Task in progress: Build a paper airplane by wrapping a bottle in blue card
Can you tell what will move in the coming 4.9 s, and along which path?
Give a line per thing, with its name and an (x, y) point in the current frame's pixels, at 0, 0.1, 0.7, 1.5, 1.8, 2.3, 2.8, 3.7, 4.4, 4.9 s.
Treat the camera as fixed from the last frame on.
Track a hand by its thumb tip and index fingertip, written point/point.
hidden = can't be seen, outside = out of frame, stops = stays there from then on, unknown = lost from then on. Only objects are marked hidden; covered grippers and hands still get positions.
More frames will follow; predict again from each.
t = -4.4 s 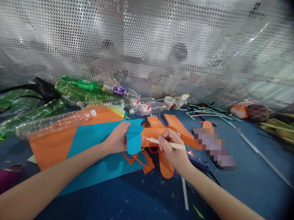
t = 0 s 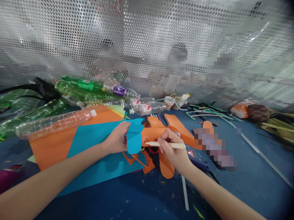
right hand: (158, 138)/(165, 144) (158, 138)/(164, 144) (157, 139)/(165, 145) (158, 138)/(165, 144) (157, 138)/(165, 144) (158, 137)/(165, 145) (158, 139)/(166, 145) (156, 139)/(165, 146) (158, 140)/(166, 145) (159, 136)/(162, 137)

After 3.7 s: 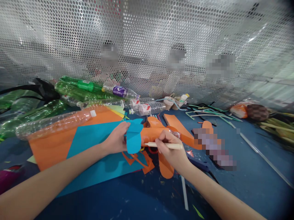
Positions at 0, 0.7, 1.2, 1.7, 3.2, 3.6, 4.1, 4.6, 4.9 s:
left hand: (139, 149)/(139, 131) (138, 149)/(138, 131) (139, 143)/(135, 134) (140, 141)/(134, 133) stops
right hand: (156, 139)/(164, 146) (157, 140)/(165, 145) (159, 137)/(161, 138) (155, 137)/(162, 143) stops

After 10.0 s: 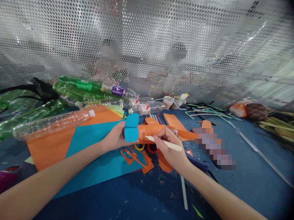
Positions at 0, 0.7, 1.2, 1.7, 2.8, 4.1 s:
left hand: (139, 141)/(133, 133) (139, 141)/(133, 132) (139, 142)/(134, 134) (139, 142)/(135, 133) (137, 145)/(138, 130) (138, 146)/(138, 129)

